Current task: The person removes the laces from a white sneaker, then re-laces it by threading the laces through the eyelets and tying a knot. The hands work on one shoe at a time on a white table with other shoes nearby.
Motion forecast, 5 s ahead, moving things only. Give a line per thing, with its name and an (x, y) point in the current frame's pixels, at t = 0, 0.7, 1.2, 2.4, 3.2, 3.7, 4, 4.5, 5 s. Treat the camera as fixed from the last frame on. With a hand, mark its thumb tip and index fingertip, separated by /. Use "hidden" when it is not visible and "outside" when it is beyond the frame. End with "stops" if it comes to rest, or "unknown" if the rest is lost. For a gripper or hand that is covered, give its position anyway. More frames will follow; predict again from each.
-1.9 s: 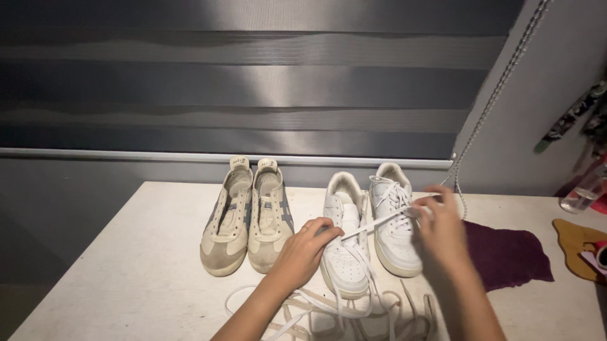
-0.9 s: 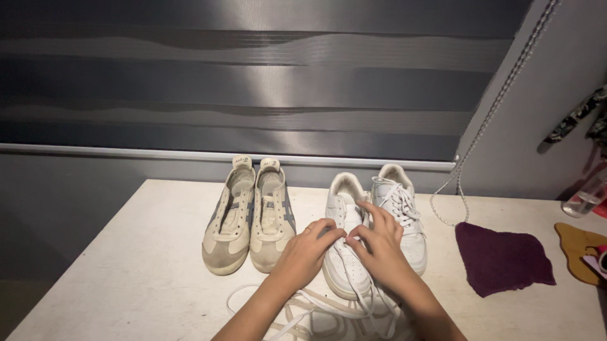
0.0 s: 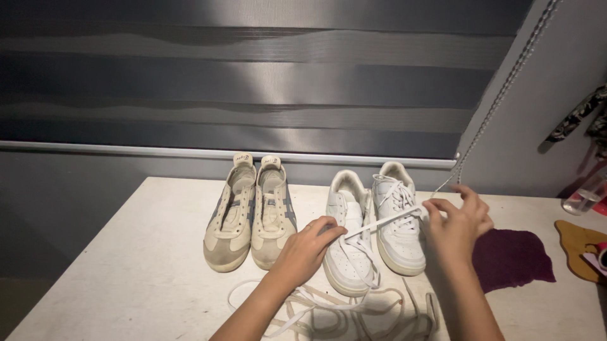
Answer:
white shoelace: (379, 224) (358, 234) (354, 239) (338, 256) (359, 234) (360, 235) (358, 234) (356, 237) (334, 268)
left hand: (329, 242)/(342, 231) (332, 245)/(344, 231) (332, 245)/(343, 231) (323, 250)/(328, 262) (343, 254)/(345, 233) (342, 251)/(344, 234) (339, 246)/(342, 234) (341, 248)/(344, 235) (331, 241)/(344, 231)
right hand: (427, 210)/(429, 209) (369, 228)/(368, 222) (364, 232)/(365, 231) (357, 238)/(360, 235) (380, 231)/(384, 229) (384, 230)/(389, 227) (386, 229)/(390, 227) (376, 236)/(378, 223) (353, 265)/(351, 255)

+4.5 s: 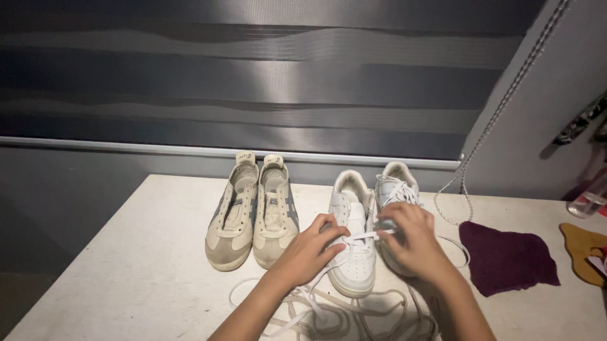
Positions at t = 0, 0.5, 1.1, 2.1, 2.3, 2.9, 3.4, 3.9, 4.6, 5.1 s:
white shoelace: (358, 237) (336, 268) (372, 243) (373, 243) (371, 236) (371, 231) (365, 257) (362, 236) (361, 224) (354, 228)
left hand: (344, 248)/(347, 235) (333, 241)/(346, 231) (332, 244)/(348, 234) (357, 248)/(358, 243) (342, 234)/(346, 239) (318, 217)/(328, 220) (362, 252)/(361, 251) (340, 229)/(338, 230) (313, 215)/(314, 216) (310, 212)/(310, 215)
right hand: (379, 237)/(380, 223) (355, 266)/(353, 255) (388, 247)/(394, 246) (393, 236)/(381, 226) (400, 234)/(386, 221) (432, 226)/(422, 215) (370, 256)/(358, 244) (387, 237)/(372, 227) (403, 229)/(394, 218) (394, 245)/(387, 246)

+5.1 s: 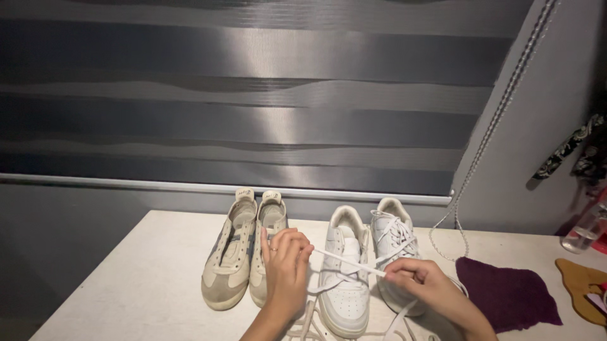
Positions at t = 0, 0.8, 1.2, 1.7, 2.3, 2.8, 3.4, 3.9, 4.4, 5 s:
white shoelace: (351, 262) (345, 239) (341, 240) (368, 272) (353, 275) (358, 272) (356, 271) (356, 273) (351, 278) (343, 265)
left hand: (308, 247)/(308, 250) (272, 230)/(284, 236) (254, 233)/(266, 233) (352, 283)/(359, 262) (320, 260)/(328, 251) (332, 280)/(341, 266) (333, 284)/(343, 269) (352, 275)/(358, 271) (352, 275)/(353, 272) (333, 245)/(332, 247)
right hand: (391, 280)/(384, 281) (416, 247)/(408, 261) (431, 241)/(418, 257) (390, 267)/(379, 278) (376, 288)/(367, 295) (378, 273)/(368, 267) (375, 286)/(372, 280) (372, 282)/(369, 275) (375, 288)/(354, 255) (367, 273)/(356, 256)

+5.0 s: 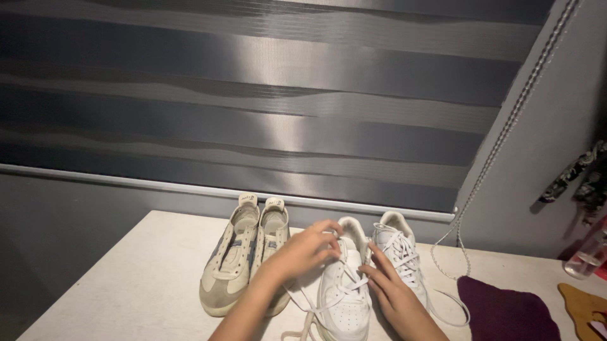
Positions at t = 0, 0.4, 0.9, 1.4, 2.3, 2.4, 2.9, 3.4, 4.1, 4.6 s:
white shoelace: (345, 277) (332, 262) (329, 269) (345, 291) (340, 277) (336, 271) (323, 263) (325, 274) (340, 280) (341, 282)
left hand: (337, 255)/(334, 258) (302, 228)/(298, 225) (307, 239)/(302, 230) (349, 284)/(334, 275) (335, 253)/(325, 252) (330, 247)/(321, 244) (291, 229)/(281, 221) (292, 235)/(284, 224) (345, 279)/(331, 275) (339, 276)/(336, 272)
right hand: (369, 286)/(358, 268) (381, 290)/(359, 268) (383, 294)/(360, 268) (382, 292)/(361, 267) (371, 282)/(364, 270) stops

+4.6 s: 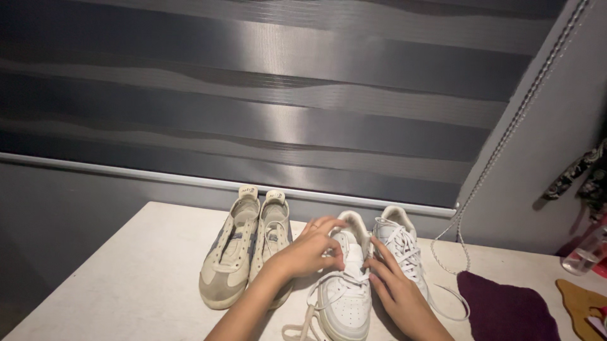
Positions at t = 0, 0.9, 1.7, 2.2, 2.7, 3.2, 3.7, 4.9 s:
white shoelace: (341, 276) (332, 251) (351, 276) (350, 277) (338, 261) (337, 260) (335, 261) (338, 266)
left hand: (339, 270)/(337, 266) (297, 215)/(291, 212) (345, 271)/(332, 264) (338, 269)/(329, 262) (319, 244)/(307, 236) (308, 232)/(297, 225) (306, 231)/(294, 224) (313, 239)/(302, 238)
right hand: (371, 279)/(365, 263) (374, 277)/(368, 265) (380, 282)/(366, 264) (382, 284)/(366, 265) (381, 284)/(366, 267) (382, 284)/(364, 261) (368, 283)/(366, 270) (376, 281)/(369, 274)

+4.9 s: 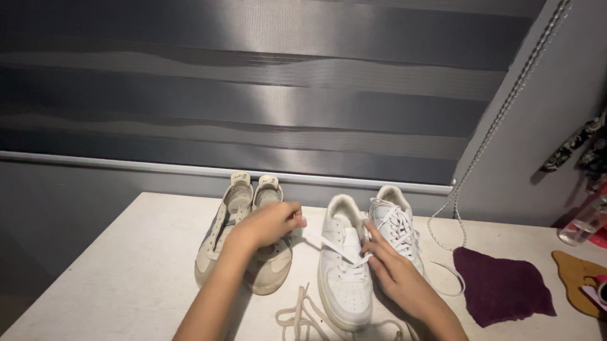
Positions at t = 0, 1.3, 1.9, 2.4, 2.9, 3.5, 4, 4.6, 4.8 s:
white shoelace: (332, 247) (376, 249) (357, 235) (379, 246) (367, 246) (342, 268) (347, 271) (349, 277) (349, 279)
left hand: (305, 222)/(295, 221) (376, 251)/(373, 258) (289, 240)/(292, 247) (373, 254)/(376, 244) (337, 252)/(340, 256) (299, 276)/(307, 276) (343, 252)/(346, 249) (350, 266)/(351, 257) (350, 265)/(352, 257)
right hand: (371, 260)/(364, 254) (405, 250)/(398, 232) (435, 236)/(436, 221) (385, 262)/(389, 239) (404, 243)/(406, 227) (395, 246)/(393, 235) (379, 255)/(377, 250) (367, 263)/(369, 259) (364, 265)/(366, 263)

